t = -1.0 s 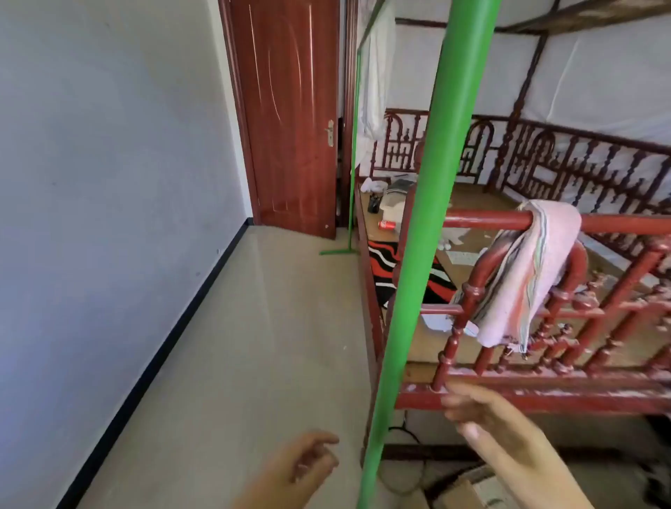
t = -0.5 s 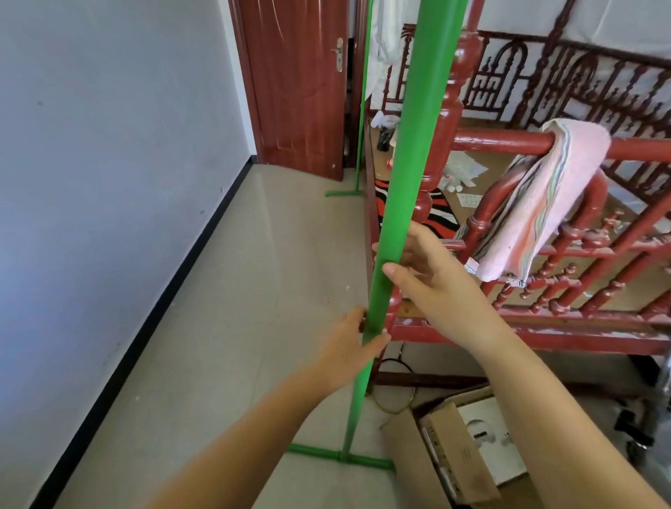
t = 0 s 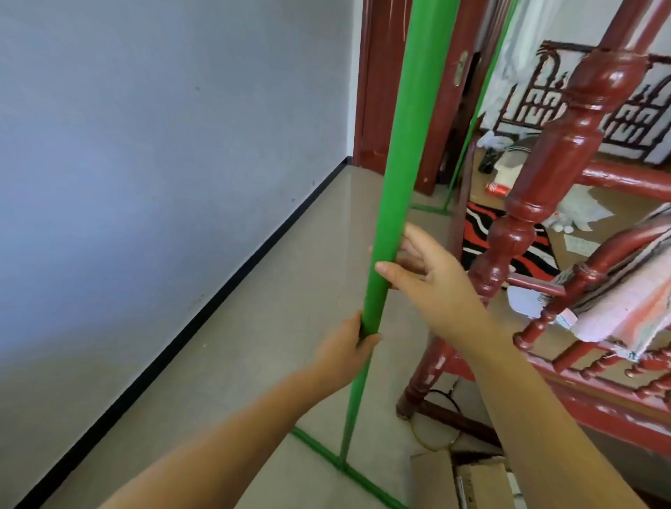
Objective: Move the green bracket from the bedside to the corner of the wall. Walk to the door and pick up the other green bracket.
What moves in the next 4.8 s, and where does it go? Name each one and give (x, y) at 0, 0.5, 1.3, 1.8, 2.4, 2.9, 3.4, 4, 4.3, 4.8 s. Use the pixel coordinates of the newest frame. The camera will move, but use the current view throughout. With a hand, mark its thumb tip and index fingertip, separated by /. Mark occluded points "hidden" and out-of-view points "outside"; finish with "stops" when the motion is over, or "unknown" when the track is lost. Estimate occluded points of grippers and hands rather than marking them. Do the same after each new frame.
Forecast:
green pole bracket with T-shaped foot: (389, 231) (173, 185) outside outside outside outside stops
left hand: (381, 331)/(372, 328) (224, 290)/(217, 294) (10, 256)/(12, 260) outside outside (32, 360)/(35, 334) (228, 286)/(227, 266) (332, 206)/(335, 192) (360, 165)/(366, 154) (410, 134)/(413, 125)
right hand: (375, 264)/(377, 222) (165, 220)/(156, 193) outside outside outside (177, 306)/(185, 288) (346, 285)/(346, 265) (417, 226)/(422, 220) (429, 179)/(436, 184) (476, 139)/(478, 136)

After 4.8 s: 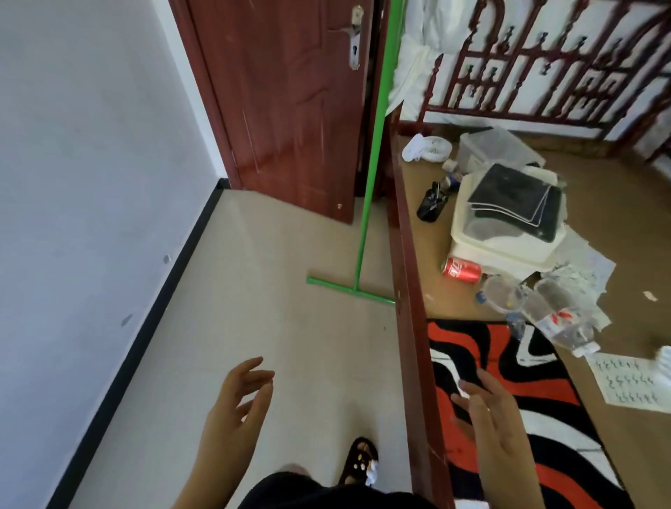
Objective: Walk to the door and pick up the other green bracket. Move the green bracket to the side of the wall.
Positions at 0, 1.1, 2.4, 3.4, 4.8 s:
green pole bracket with T-shaped foot: (380, 121) (380, 121) (258, 36) (128, 36) (92, 40)
left hand: (268, 389)/(270, 365) (359, 115)/(362, 98) (283, 96)/(279, 102) (168, 76)/(161, 81) (130, 78)/(131, 80)
right hand: (475, 392)/(475, 362) (410, 84)/(412, 73) (270, 56)/(267, 54) (151, 39)/(144, 37) (120, 36)/(107, 37)

